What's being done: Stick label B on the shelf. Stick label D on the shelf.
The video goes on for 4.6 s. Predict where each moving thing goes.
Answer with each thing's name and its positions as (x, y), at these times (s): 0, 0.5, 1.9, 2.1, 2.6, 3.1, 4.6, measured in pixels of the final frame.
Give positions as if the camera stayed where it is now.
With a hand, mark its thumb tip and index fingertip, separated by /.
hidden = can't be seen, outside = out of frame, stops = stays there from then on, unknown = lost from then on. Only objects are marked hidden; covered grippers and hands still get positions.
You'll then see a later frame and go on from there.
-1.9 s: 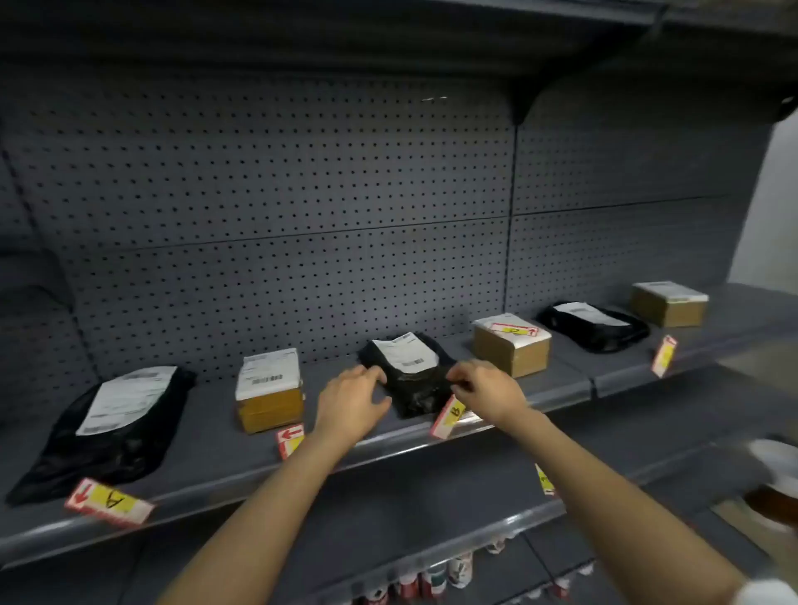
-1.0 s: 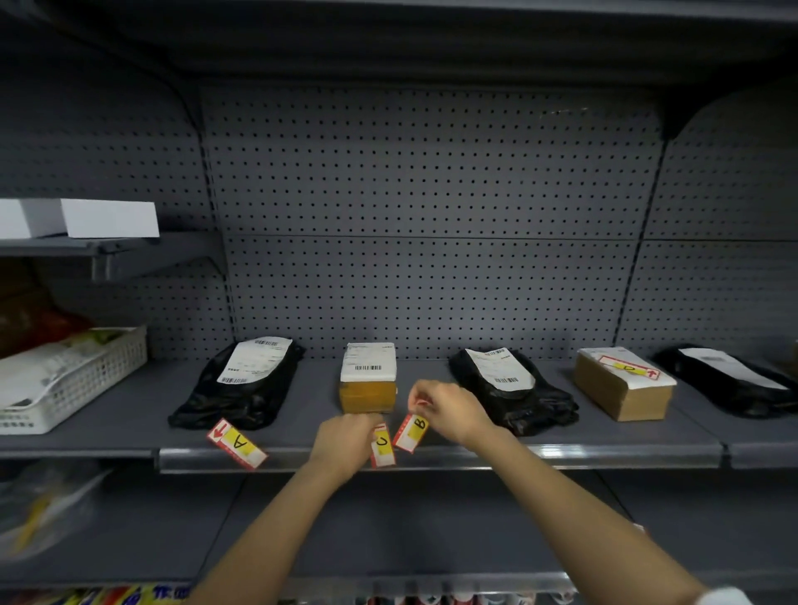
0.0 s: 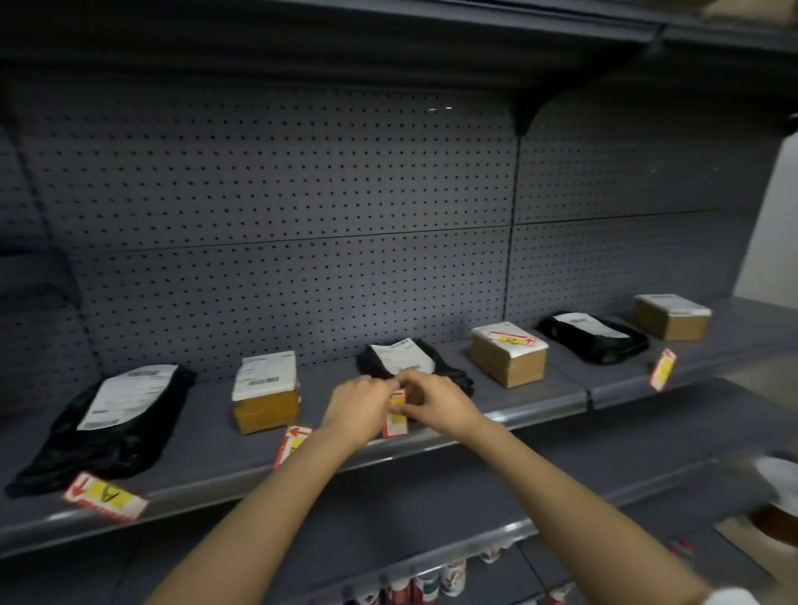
red and yellow label C: (395, 414) (473, 401) (451, 418) stops
red and yellow label D: (510, 338) (510, 338) (510, 338) (510, 338) (507, 339) (531, 335) (552, 399)
left hand: (385, 397)/(400, 378) (446, 451)/(441, 424) (450, 395)/(444, 385) (481, 357)/(477, 345) (517, 361)/(514, 346) (530, 396)/(525, 381) (547, 427)/(542, 405)
right hand: (391, 409)/(394, 386) (483, 398)/(478, 390) (468, 388)/(461, 376) (516, 361)/(510, 353) (521, 339)/(530, 334) (547, 343)/(547, 340) (567, 389)/(551, 375)

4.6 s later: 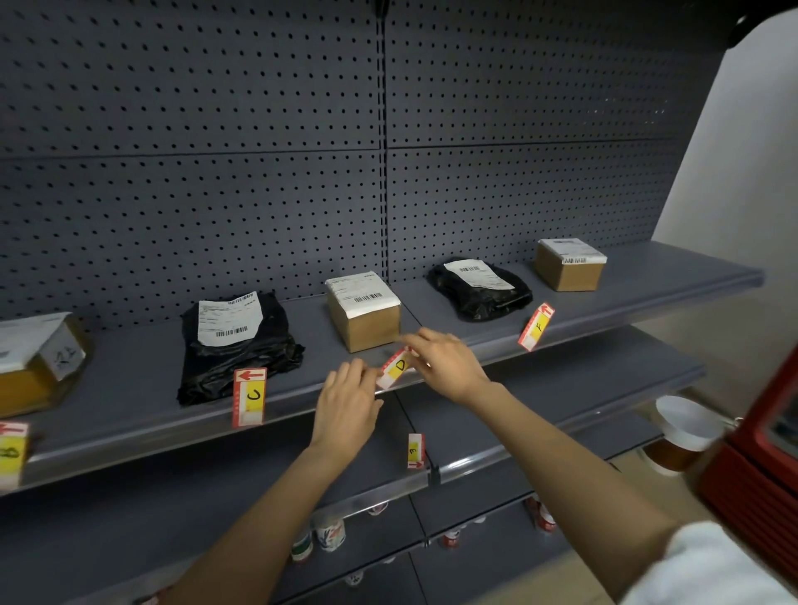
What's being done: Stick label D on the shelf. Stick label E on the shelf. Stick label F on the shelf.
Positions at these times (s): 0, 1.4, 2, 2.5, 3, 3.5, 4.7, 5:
red and yellow label E: (415, 450) (413, 447) (428, 417) (536, 424) (586, 353) (540, 307) (530, 326) (532, 322)
left hand: (381, 401)/(378, 375) (379, 458)/(383, 453) (411, 443)/(414, 434) (499, 401)/(503, 392) (520, 366)/(518, 348) (512, 357)/(507, 322) (516, 346)/(510, 340) (536, 345)/(528, 338)
right hand: (408, 356)/(395, 338) (403, 462)/(423, 433) (431, 434)/(432, 415) (545, 431)/(550, 418) (592, 341)/(590, 331) (545, 296)/(541, 287) (548, 316)/(543, 300) (566, 328)/(566, 316)

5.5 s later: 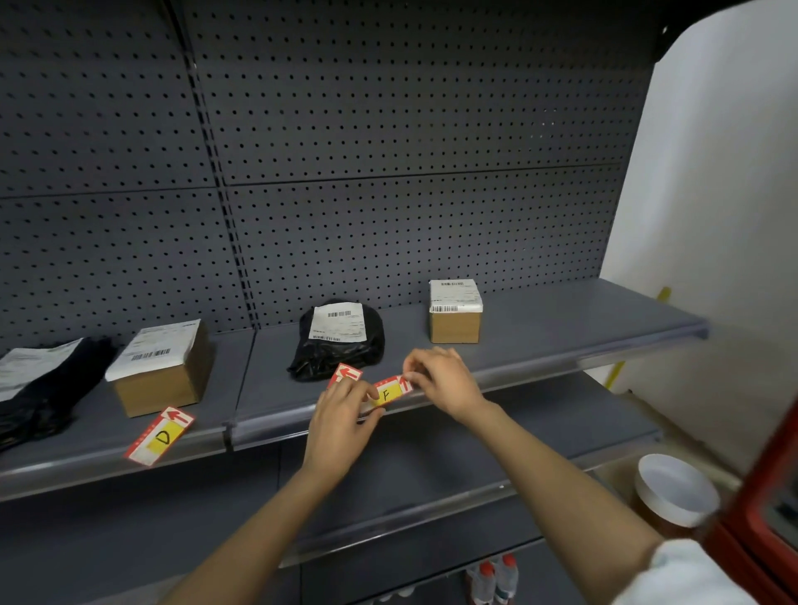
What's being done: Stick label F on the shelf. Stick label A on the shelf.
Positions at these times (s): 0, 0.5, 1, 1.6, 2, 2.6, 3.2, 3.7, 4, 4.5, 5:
red and yellow label F: (390, 390) (496, 367) (496, 380) (488, 391) hidden hidden hidden hidden hidden hidden hidden
left hand: (380, 410)/(374, 400) (455, 388)/(449, 379) (433, 417)/(429, 409) outside unknown
right hand: (405, 375)/(407, 376) (516, 345)/(515, 348) (484, 367)/(475, 348) (100, 602)/(90, 595) outside outside outside outside outside outside outside

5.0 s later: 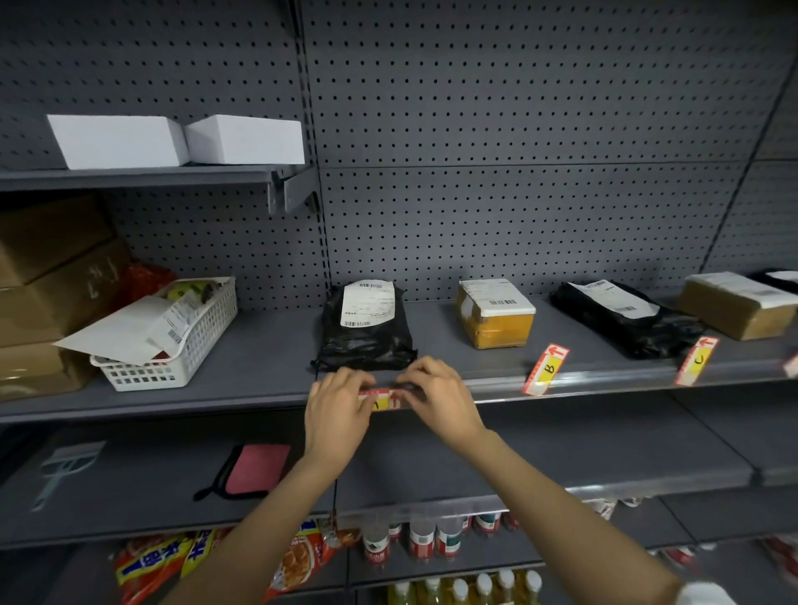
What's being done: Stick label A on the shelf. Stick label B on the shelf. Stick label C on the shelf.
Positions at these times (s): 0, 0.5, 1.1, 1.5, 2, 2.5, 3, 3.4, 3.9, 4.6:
red and yellow label A: (380, 400) (363, 402) (363, 402) (363, 402) (363, 402) (363, 402) (363, 402) (363, 402) (363, 402) hidden
red and yellow label B: (545, 369) (537, 378) (532, 379) (512, 382) (517, 389) stops
red and yellow label C: (697, 361) (697, 361) (697, 361) (697, 361) (697, 361) (697, 361) (695, 359) (692, 364) (670, 371) (675, 379)
left hand: (373, 396)/(373, 381) (502, 382)/(499, 370) (520, 389)/(516, 372) (491, 391)/(500, 373) (495, 395)/(503, 379) (564, 377)/(569, 354) (668, 367)/(668, 349) (678, 364)/(690, 356) (660, 384)/(666, 362) (701, 368)/(695, 345)
right hand: (401, 392)/(398, 378) (536, 358)/(529, 338) (553, 364)/(550, 363) (539, 368)/(534, 358) (553, 387)/(541, 376) (632, 372)/(624, 351) (710, 344)/(703, 330) (714, 352)/(711, 347) (711, 381)/(706, 350) (759, 374)/(754, 345)

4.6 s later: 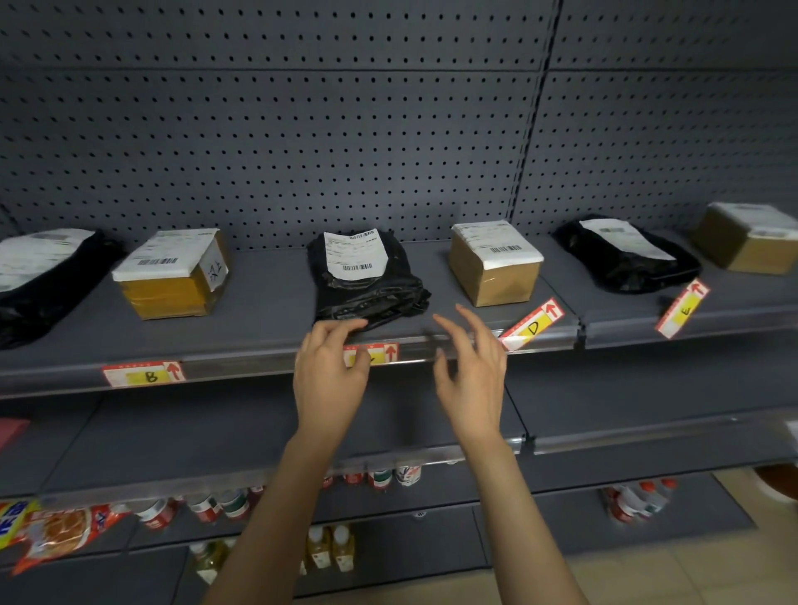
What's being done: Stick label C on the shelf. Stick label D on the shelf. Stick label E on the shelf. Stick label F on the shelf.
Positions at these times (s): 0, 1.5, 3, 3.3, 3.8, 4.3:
left hand: (360, 348)/(363, 319) (547, 335)/(554, 310) (716, 320)/(721, 297) outside outside outside
right hand: (443, 354)/(438, 318) (617, 317)/(618, 291) (774, 308)/(762, 297) outside outside outside

